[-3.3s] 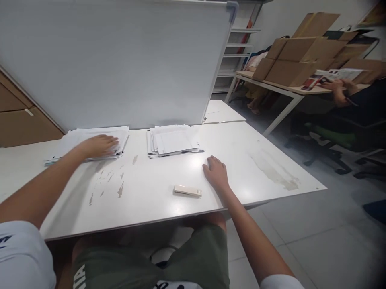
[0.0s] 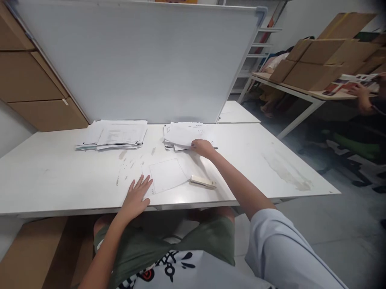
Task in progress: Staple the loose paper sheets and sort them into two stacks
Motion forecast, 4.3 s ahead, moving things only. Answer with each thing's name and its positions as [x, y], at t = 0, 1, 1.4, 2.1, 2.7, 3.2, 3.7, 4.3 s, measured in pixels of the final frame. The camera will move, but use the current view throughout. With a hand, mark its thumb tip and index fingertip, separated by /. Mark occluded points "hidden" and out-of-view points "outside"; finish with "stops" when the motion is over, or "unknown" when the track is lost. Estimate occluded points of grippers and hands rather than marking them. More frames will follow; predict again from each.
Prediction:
mostly blank paper sheets: [169, 173] [148, 185] [149, 209] [159, 184] [157, 183] [153, 187] [156, 201] [166, 179]
left hand: [144, 199]/[153, 180] [124, 209]/[130, 190] [134, 211]/[127, 193] [133, 185]/[131, 182] [137, 187]/[133, 182] [134, 191]/[131, 188] [137, 204]/[137, 202] [147, 180]/[146, 178]
right hand: [192, 147]/[193, 148] [168, 207]/[165, 192] [183, 214]/[171, 208] [185, 188]/[191, 171] [181, 190]/[179, 187] [181, 194]/[178, 192] [183, 197]/[179, 197] [194, 181]/[193, 173]

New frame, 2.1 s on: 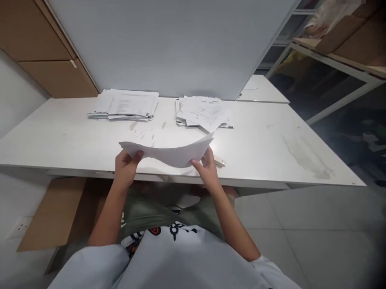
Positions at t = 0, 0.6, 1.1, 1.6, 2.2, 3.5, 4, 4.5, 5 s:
cream stapler: [219, 162] [219, 162] [219, 162] [219, 162] [219, 162] [201, 154] [203, 152] stops
mostly blank paper sheets: [167, 153] [164, 153] [160, 157] [162, 170] [174, 151] [181, 155] [142, 123] [135, 113] [127, 101]
left hand: [142, 151]/[140, 149] [145, 156]/[142, 151] [143, 159]/[140, 156] [145, 169]/[146, 169] [155, 150]/[154, 149] [165, 152]/[165, 149] [120, 119]/[121, 118] unknown
right hand: [193, 159]/[200, 144] [188, 162]/[187, 159] [188, 165]/[185, 163] [189, 168]/[186, 168] [202, 155]/[201, 148] [198, 157]/[193, 149] [200, 159]/[199, 151] [200, 159]/[199, 150] [200, 157]/[199, 147]

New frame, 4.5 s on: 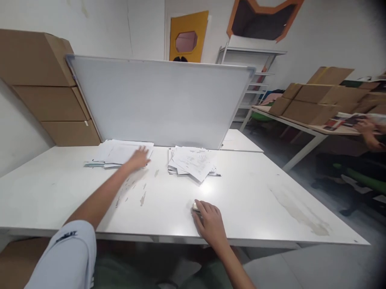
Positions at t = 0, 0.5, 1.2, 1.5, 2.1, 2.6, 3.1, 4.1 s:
cream stapler: [196, 207] [195, 205] [197, 205] [197, 206] [199, 205] [200, 205] [202, 203] [203, 204]
mostly blank paper sheets: [135, 161] [130, 151] stops
paper sheets with scribbled diagrams: [197, 162] [196, 162] [198, 170] [201, 176] [204, 179] [206, 180] [207, 182] [202, 182]
right hand: [196, 212]/[194, 201] [196, 210]/[194, 198] [198, 210]/[196, 199] [199, 210]/[197, 200] [201, 211]/[199, 200] [202, 210]/[200, 198] [203, 209]/[204, 197] [203, 211]/[202, 201]

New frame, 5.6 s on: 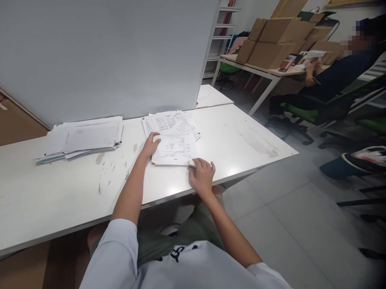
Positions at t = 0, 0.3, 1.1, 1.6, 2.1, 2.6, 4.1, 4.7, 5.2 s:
cream stapler: [193, 164] [199, 164] [201, 156] [202, 156] [203, 155] [200, 158] [197, 153] [209, 158] [209, 158]
paper sheets with scribbled diagrams: [174, 149] [172, 148] [174, 152] [175, 155] [179, 155] [177, 155] [99, 130] [90, 135] [90, 135]
paper sheets with tables and handwriting: [184, 128] [184, 128] [184, 128] [184, 128] [184, 128] [184, 128] [184, 128] [186, 139] [177, 144]
left hand: [160, 140]/[160, 135] [155, 137]/[154, 135] [159, 139]/[158, 136] [162, 141]/[161, 138] [165, 141]/[165, 138] [165, 142]/[164, 139] [112, 124]/[107, 117] [163, 139]/[165, 132] [158, 140]/[161, 133]
right hand: [192, 168]/[191, 161] [200, 168]/[198, 160] [204, 159]/[200, 153] [206, 157]/[201, 152] [205, 160]/[199, 155] [199, 156]/[199, 160] [195, 159]/[196, 154] [190, 172]/[182, 165] [188, 175]/[180, 168]

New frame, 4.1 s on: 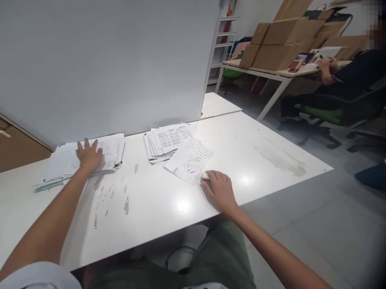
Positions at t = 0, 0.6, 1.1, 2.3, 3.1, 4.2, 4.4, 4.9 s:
cream stapler: [206, 177] [219, 185] stops
paper sheets with scribbled diagrams: [96, 154] [88, 160] stops
paper sheets with tables and handwriting: [189, 160] [191, 169] [182, 169] [199, 233] [188, 272] [159, 231] [169, 257] [187, 281]
left hand: [113, 143]/[107, 137] [168, 155]/[169, 147] [162, 158]/[164, 149] [191, 238]/[201, 230] [159, 265]/[172, 256] [138, 221]/[133, 210] [143, 223]/[140, 216] [146, 245]/[150, 236]
right hand: [204, 180]/[204, 173] [199, 197]/[190, 188] [197, 200]/[188, 191] [199, 226]/[199, 224] [211, 230]/[203, 221] [199, 210]/[196, 208] [208, 212]/[204, 209] [214, 215]/[210, 212]

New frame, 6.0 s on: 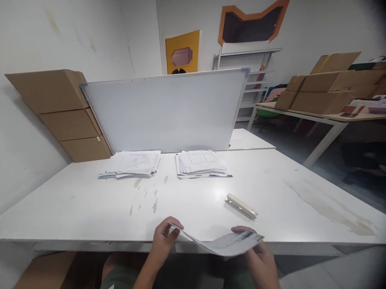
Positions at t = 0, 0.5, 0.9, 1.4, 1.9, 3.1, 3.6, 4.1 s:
cream stapler: [241, 206] [241, 206] [241, 206] [241, 206] [239, 199] [234, 199] [230, 197] [231, 198]
paper sheets with tables and handwriting: [217, 242] [204, 227] [198, 224] [200, 217] [199, 204] [215, 199] [177, 178] [143, 160]
left hand: [179, 225]/[181, 229] [181, 224]/[182, 221] [173, 218]/[172, 213] [179, 212]/[178, 214] [181, 200]/[179, 200] [198, 191]/[199, 191] unknown
right hand: [236, 237]/[233, 231] [233, 236]/[232, 233] [228, 227]/[226, 227] [227, 219]/[225, 216] [240, 202]/[241, 189] [240, 208]/[230, 202] [228, 203]/[231, 191] [228, 201]/[230, 191]

